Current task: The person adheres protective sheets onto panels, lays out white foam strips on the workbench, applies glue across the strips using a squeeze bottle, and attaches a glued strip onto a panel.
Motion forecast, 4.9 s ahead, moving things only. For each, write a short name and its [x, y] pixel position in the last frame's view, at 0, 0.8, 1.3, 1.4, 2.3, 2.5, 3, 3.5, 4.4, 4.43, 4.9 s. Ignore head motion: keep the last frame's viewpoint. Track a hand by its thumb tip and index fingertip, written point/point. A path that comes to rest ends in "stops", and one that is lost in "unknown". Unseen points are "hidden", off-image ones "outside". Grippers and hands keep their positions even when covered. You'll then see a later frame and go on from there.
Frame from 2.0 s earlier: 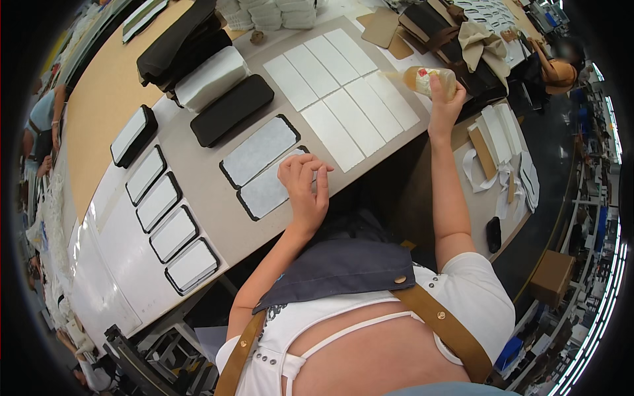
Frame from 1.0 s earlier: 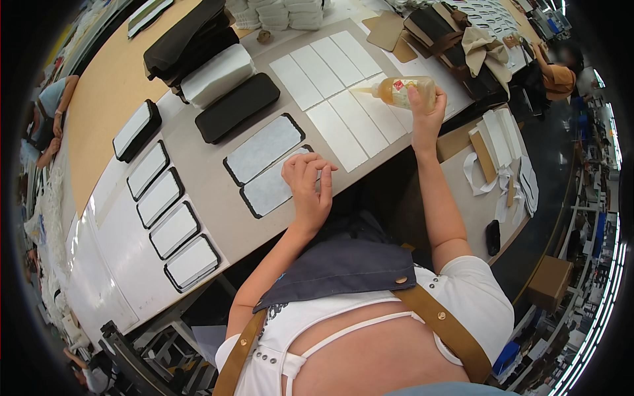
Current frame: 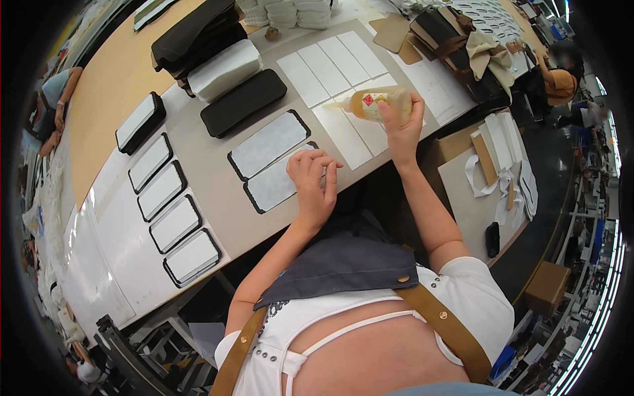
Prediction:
amber glue squeeze bottle: [378, 104] [450, 57] [446, 71] [446, 72] [417, 26] [353, 10] [316, 21] [315, 22] [335, 51] [336, 53] [347, 20]
right hand: [380, 103]/[401, 93] [476, 66]/[439, 44] [469, 76]/[435, 59] [469, 77]/[435, 60] [453, 23]/[420, 14] [369, 1]/outside [315, 12]/[324, 4] [313, 12]/[321, 5] [336, 37]/[335, 29] [337, 39]/[335, 31] [356, 7]/[353, 7]

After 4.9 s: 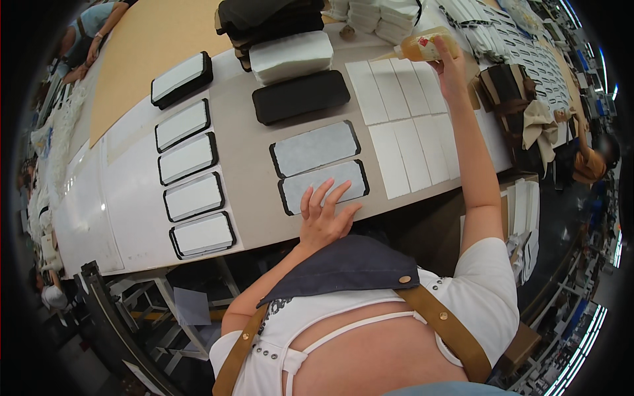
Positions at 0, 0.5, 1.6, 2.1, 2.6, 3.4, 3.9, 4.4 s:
amber glue squeeze bottle: [426, 47] [414, 43] [433, 62] [419, 42] [426, 57] [448, 56] [437, 46] [445, 66]
right hand: [440, 38]/[434, 35] [422, 33]/[427, 29] [450, 54]/[441, 50] [429, 32]/[431, 29] [433, 46]/[436, 40] [463, 49]/[458, 45] [445, 38]/[449, 34] [454, 54]/[454, 50]

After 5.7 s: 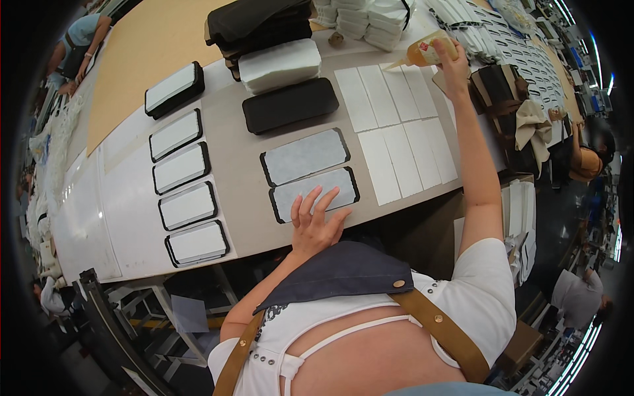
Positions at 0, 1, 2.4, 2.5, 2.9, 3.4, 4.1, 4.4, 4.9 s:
amber glue squeeze bottle: [430, 51] [458, 78] [460, 83] [462, 88] [468, 71] [447, 53] [459, 76] [465, 92] [469, 62]
right hand: [437, 42]/[443, 38] [472, 70]/[464, 67] [467, 72]/[468, 69] [470, 76]/[469, 73] [482, 66]/[477, 63] [456, 46]/[461, 45] [467, 65]/[468, 62] [474, 80]/[473, 76] [479, 56]/[484, 56]

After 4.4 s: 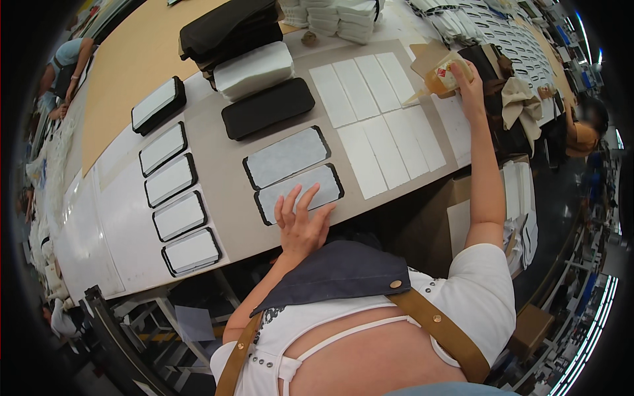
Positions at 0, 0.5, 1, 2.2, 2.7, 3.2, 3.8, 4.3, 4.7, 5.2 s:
amber glue squeeze bottle: [446, 76] [447, 46] [438, 41] [470, 89] [466, 124] [462, 126] [449, 129] [435, 131] [424, 133] [410, 137]
right hand: [453, 63]/[453, 60] [457, 39]/[463, 38] [442, 32]/[451, 31] [480, 80]/[480, 77] [479, 124]/[482, 124] [469, 124]/[480, 130] [459, 128]/[469, 130] [442, 130]/[457, 131] unknown

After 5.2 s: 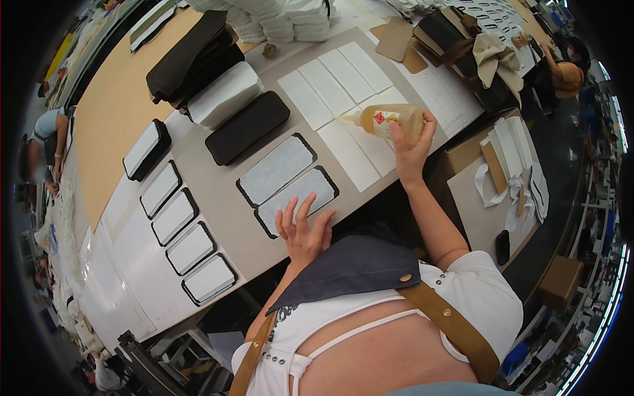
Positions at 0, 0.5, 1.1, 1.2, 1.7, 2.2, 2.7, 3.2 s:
amber glue squeeze bottle: [389, 121] [374, 113] [402, 41] [402, 41] [394, 43] [380, 45] [367, 49] [344, 55]
right hand: [389, 123]/[414, 111] [386, 109]/[395, 97] [409, 32]/[421, 36] [408, 33]/[421, 36] [397, 35]/[410, 37] [384, 38]/[400, 37] [370, 42]/[386, 39] [348, 48]/[365, 41]

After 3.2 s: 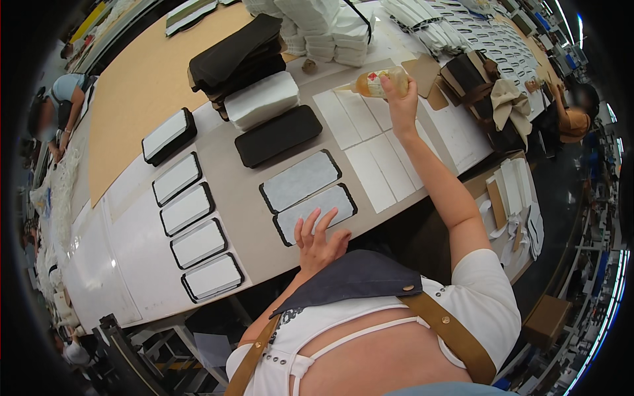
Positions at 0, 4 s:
amber glue squeeze bottle: [379, 84] [471, 130]
right hand: [383, 78]/[397, 74] [386, 223]/[384, 206]

